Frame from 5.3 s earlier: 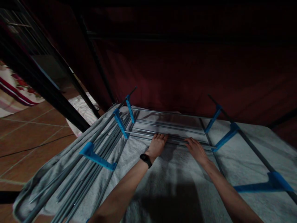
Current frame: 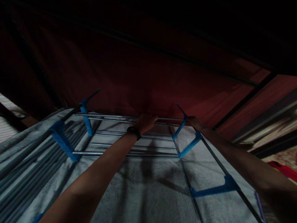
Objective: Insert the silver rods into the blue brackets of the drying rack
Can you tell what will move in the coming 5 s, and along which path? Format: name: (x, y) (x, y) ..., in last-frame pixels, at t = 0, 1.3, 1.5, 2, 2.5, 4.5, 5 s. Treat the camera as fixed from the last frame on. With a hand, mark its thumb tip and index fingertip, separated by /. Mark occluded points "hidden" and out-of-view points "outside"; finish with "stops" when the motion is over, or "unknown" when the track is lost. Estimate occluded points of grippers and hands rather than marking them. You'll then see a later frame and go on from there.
silver metal rod: (132, 118) (144, 120) (146, 120) (145, 118) stops
left hand: (155, 120)/(156, 120) (131, 145)/(129, 143) (99, 119)/(100, 119) (89, 107)/(90, 109) (91, 108)/(94, 110) unknown
right hand: (182, 118)/(183, 121) (116, 120)/(114, 121) (117, 119)/(114, 119) (120, 117)/(116, 117) (121, 117)/(118, 115) (116, 116)/(120, 118) (185, 105)/(182, 103)

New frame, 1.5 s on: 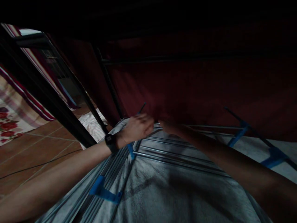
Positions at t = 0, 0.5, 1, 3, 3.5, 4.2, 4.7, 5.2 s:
silver metal rod: (187, 126) (186, 124) (188, 123) (187, 124) (187, 122) (180, 122) (179, 122) (188, 125)
drying rack frame with blue brackets: (186, 175) (182, 172) (184, 172) hidden (181, 177) (181, 176) (180, 175) (189, 188)
left hand: (151, 126)/(151, 126) (142, 116)/(141, 118) (145, 117)/(146, 118) unknown
right hand: (161, 125)/(158, 126) (162, 123)/(159, 123) (163, 123)/(160, 122) (160, 123)/(162, 124) (243, 108)/(236, 105) (249, 128)/(245, 126) (247, 127)/(242, 127) (258, 119)/(253, 113)

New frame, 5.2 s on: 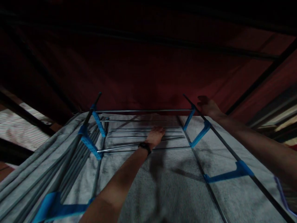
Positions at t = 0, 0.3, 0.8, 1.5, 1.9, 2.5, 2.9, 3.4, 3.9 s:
silver metal rod: (145, 149) (151, 150) (152, 155) (173, 188) (169, 157) (160, 155) (154, 153) (157, 152) (155, 119)
drying rack frame with blue brackets: (146, 162) (146, 162) (146, 162) (146, 162) (157, 170) (156, 171) (153, 172) (153, 173) (154, 178)
left hand: (160, 135)/(164, 134) (158, 145)/(161, 140) (113, 165)/(115, 158) unknown
right hand: (198, 103)/(196, 99) (161, 138)/(162, 142) (155, 156)/(151, 156) (162, 187)/(159, 183) (156, 159)/(148, 148) (152, 159)/(144, 152) (155, 161)/(145, 155) (158, 156)/(154, 155) (143, 117)/(142, 125)

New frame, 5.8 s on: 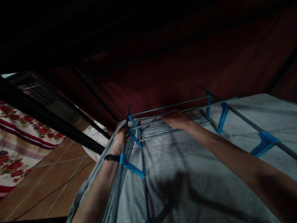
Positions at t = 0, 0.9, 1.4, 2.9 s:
silver metal rod: (177, 113) (172, 116) (174, 114) (165, 118)
left hand: (128, 128)/(128, 126) (129, 128)/(128, 126) (163, 108)/(162, 102) (214, 109)/(219, 106)
right hand: (165, 122)/(162, 121) (165, 122)/(163, 121) (175, 123)/(168, 119) (231, 109)/(225, 107)

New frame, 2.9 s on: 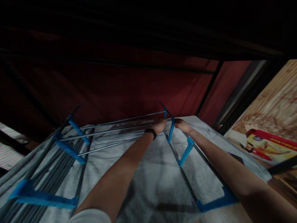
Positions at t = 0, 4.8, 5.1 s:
silver metal rod: (125, 120) (120, 115) (121, 117)
drying rack frame with blue brackets: (134, 167) (133, 156) (133, 157)
left hand: (165, 123)/(168, 121) (86, 121)/(85, 121) (85, 121)/(83, 121)
right hand: (174, 124)/(172, 122) (123, 120)/(125, 120) (124, 121)/(124, 122)

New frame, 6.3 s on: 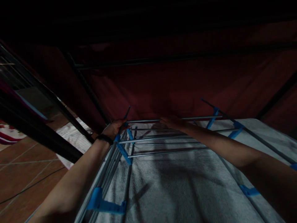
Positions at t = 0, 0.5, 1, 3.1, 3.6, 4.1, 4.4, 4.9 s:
silver metal rod: (171, 120) (171, 120) (171, 121) (164, 117) (161, 117) (160, 118) (157, 119) (157, 119)
drying rack frame with blue brackets: (177, 168) (177, 169) (177, 169) (178, 164) (175, 165) (173, 164) (170, 168) (169, 168)

